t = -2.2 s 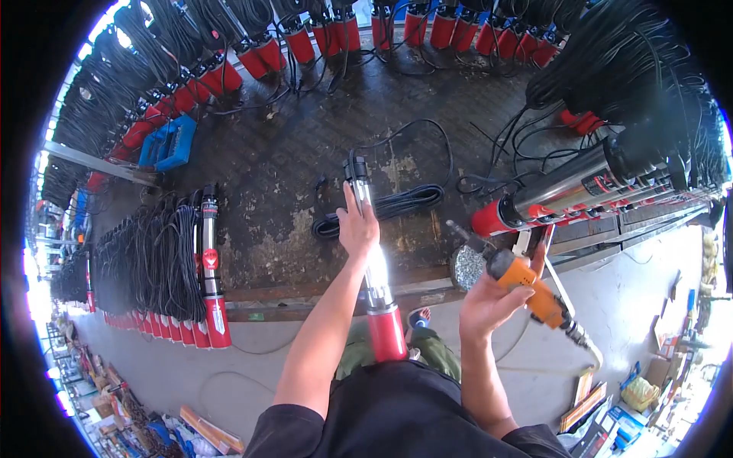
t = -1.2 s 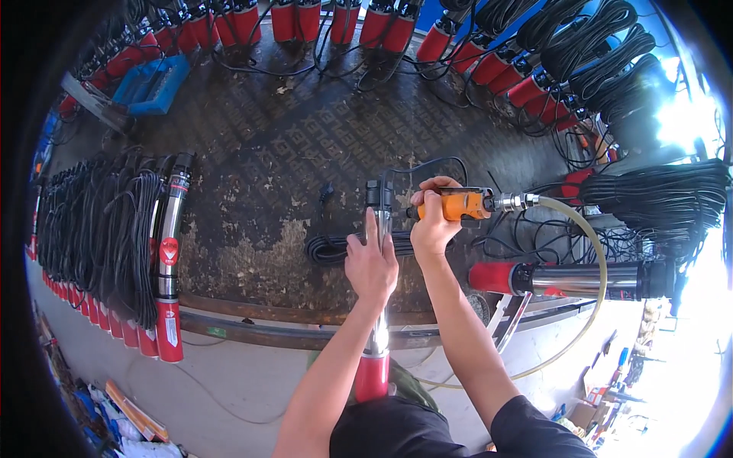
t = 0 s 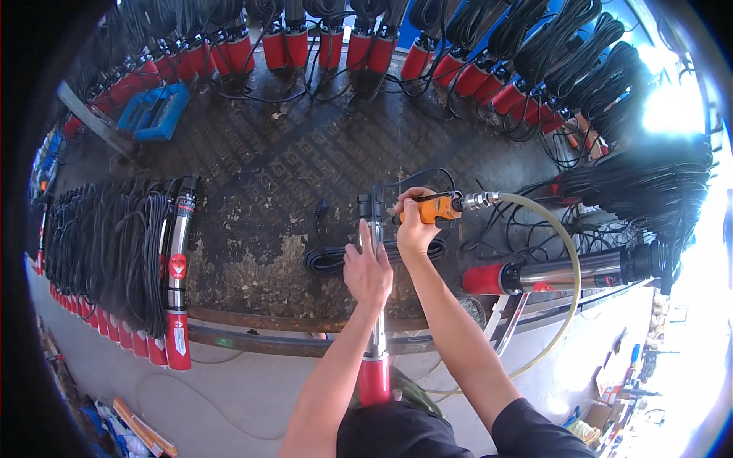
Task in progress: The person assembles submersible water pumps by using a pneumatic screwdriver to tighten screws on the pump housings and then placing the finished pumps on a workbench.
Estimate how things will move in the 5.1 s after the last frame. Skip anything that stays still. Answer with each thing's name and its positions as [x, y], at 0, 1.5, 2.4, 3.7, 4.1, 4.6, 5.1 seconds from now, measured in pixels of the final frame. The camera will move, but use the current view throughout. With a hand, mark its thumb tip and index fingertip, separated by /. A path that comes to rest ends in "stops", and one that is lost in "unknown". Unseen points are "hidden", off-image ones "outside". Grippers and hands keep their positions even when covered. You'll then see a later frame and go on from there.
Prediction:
orange pneumatic screwdriver: [435, 207] [427, 203] [421, 195] [524, 406] [530, 408] [473, 399] [431, 342]
left hand: [381, 248]/[361, 223] [387, 246]/[370, 220] [392, 243]/[358, 231] [468, 314]/[466, 318] [450, 349]/[460, 351] [397, 346]/[398, 353] [386, 334]/[377, 344]
right hand: [406, 198]/[409, 195] [398, 198]/[403, 186] [392, 193]/[393, 188] [513, 388]/[527, 385] [520, 396]/[531, 388] [449, 388]/[459, 380] [406, 334]/[415, 325]

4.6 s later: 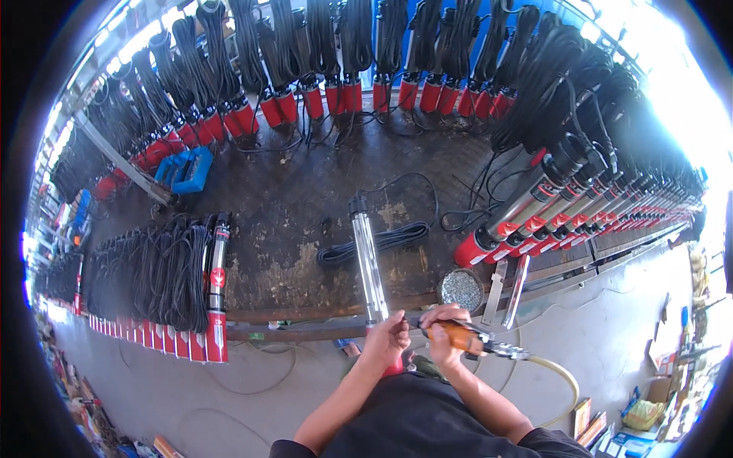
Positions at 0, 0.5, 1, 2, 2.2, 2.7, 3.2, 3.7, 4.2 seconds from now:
orange pneumatic screwdriver: [460, 335] [417, 298] [416, 308] [428, 305] [445, 319] [429, 317] [417, 302] [420, 291] [451, 323]
left hand: [398, 313]/[399, 320] [391, 309]/[386, 321] [398, 308]/[386, 315] [362, 310]/[369, 314] [373, 315]/[379, 318] [376, 309]/[378, 314] [375, 311]/[373, 325] [376, 308]/[372, 322] [367, 308]/[347, 305]
right hand: [433, 325]/[442, 317] [400, 296]/[405, 286] [399, 306]/[399, 300] [402, 299]/[406, 289] [419, 315]/[423, 303] [406, 310]/[413, 300] [396, 298]/[400, 289] [395, 288]/[399, 284] [444, 307]/[427, 308]

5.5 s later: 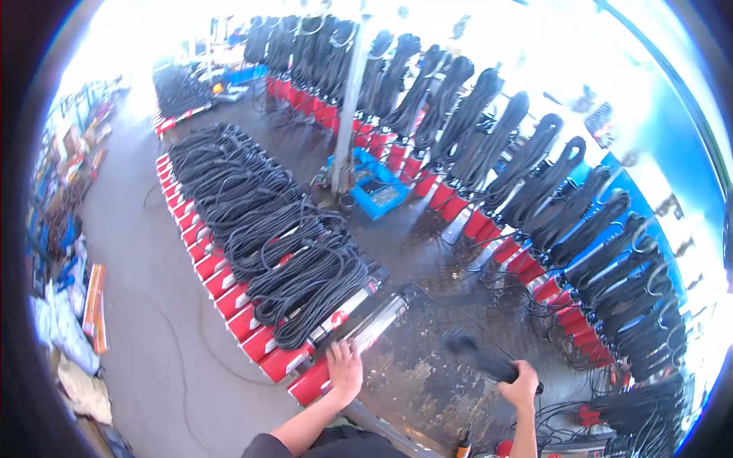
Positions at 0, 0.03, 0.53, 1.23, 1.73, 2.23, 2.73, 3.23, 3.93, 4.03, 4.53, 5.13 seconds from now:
orange pneumatic screwdriver: [464, 447] [464, 447] [464, 447] [464, 447] [464, 447] [464, 447] [464, 447] [464, 447] [464, 447] [464, 447] [460, 455] outside
steel pump with red base: [357, 341] [354, 342] [378, 344] stops
coiled black power cable: [490, 361] [492, 354] [479, 327] [342, 307] stops
left hand: [356, 358]/[350, 338] [354, 358]/[350, 339] [397, 338]/[394, 342] [349, 382]/[345, 375] [425, 448]/[425, 444] outside outside outside outside outside [450, 457]/[465, 442] outside/[461, 456]
right hand: [504, 382]/[512, 368] [505, 379]/[513, 363] [463, 346]/[464, 323] [376, 365]/[390, 351] outside outside outside outside outside outside outside outside

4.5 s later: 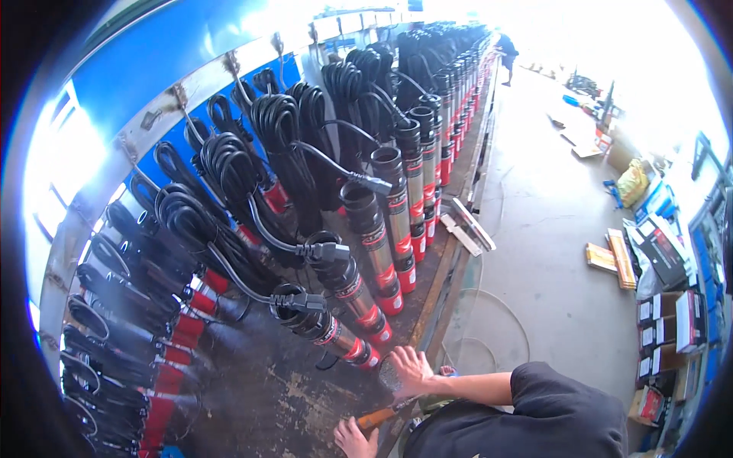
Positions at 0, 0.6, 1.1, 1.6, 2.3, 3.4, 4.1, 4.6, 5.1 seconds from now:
orange pneumatic screwdriver: [374, 419] [394, 406] [462, 323] [438, 299] stops
round tin of screws: [397, 372] [446, 252] stops
steel pump with red base: [334, 335] [334, 335] [334, 335] [334, 335] [367, 444] [378, 455] outside [352, 443] [374, 408]
coiled black power cable: [206, 235] [206, 235] [206, 235] [206, 235] [238, 205] [326, 376] stops
left hand: [377, 430]/[355, 420] [394, 414]/[382, 405] [421, 345]/[406, 329] [313, 309]/[275, 291] outside outside outside outside outside
right hand: [398, 392]/[394, 350] [430, 276]/[438, 250] [467, 332]/[475, 321] [445, 311]/[450, 293] [235, 278]/[241, 250] [246, 408]/[248, 404] [343, 421]/[344, 424] [351, 423]/[336, 413] [349, 396]/[354, 420]

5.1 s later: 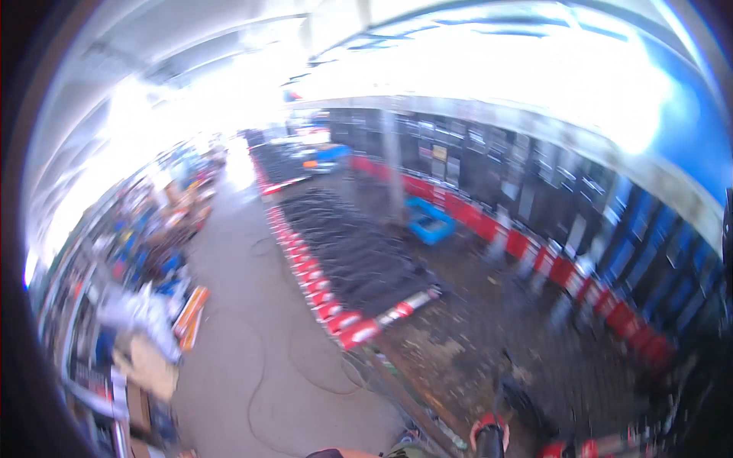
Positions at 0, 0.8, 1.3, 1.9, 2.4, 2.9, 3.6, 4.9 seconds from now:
steel pump with red base: [490, 442] outside outside outside outside outside outside outside
single metal mesh strip: hidden hidden hidden [522, 456] outside outside stops
left hand: outside outside [513, 454]/[508, 457] [540, 454]/[545, 445] outside [530, 430]/[529, 427] [499, 448]/[506, 446] outside
right hand: [504, 423]/[481, 421] outside unknown

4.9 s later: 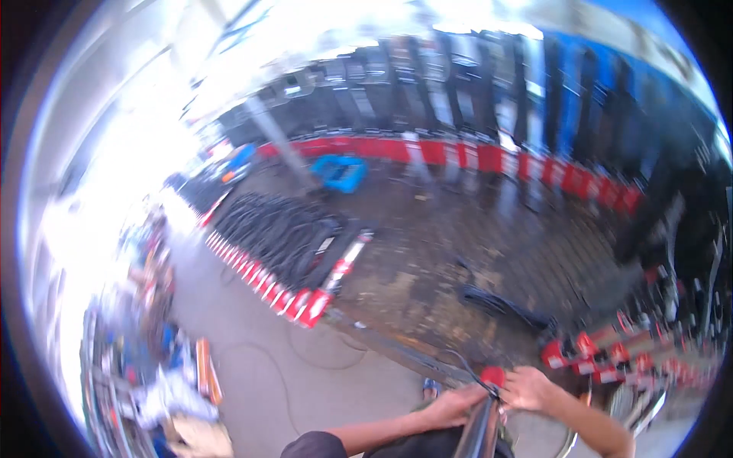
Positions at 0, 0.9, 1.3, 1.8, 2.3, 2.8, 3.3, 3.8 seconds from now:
steel pump with red base: [481, 426] [512, 324] [505, 336] [506, 333] [506, 333] [501, 333] stops
single metal mesh strip: [493, 392] [504, 348] [494, 360] [495, 358] [494, 357] [489, 357] stops
left hand: [475, 416]/[491, 387] [497, 332]/[496, 343] [491, 340]/[484, 350] [499, 345]/[484, 349] [497, 353]/[492, 352] [496, 375]/[488, 351] [492, 356]/[493, 352] [494, 358]/[490, 347]
right hand: [502, 405]/[506, 393] [499, 341]/[502, 337] [495, 353]/[497, 353] [488, 353]/[504, 355] [499, 352]/[500, 353] [495, 352]/[503, 348] [493, 353]/[496, 347] [598, 404]/[602, 405]

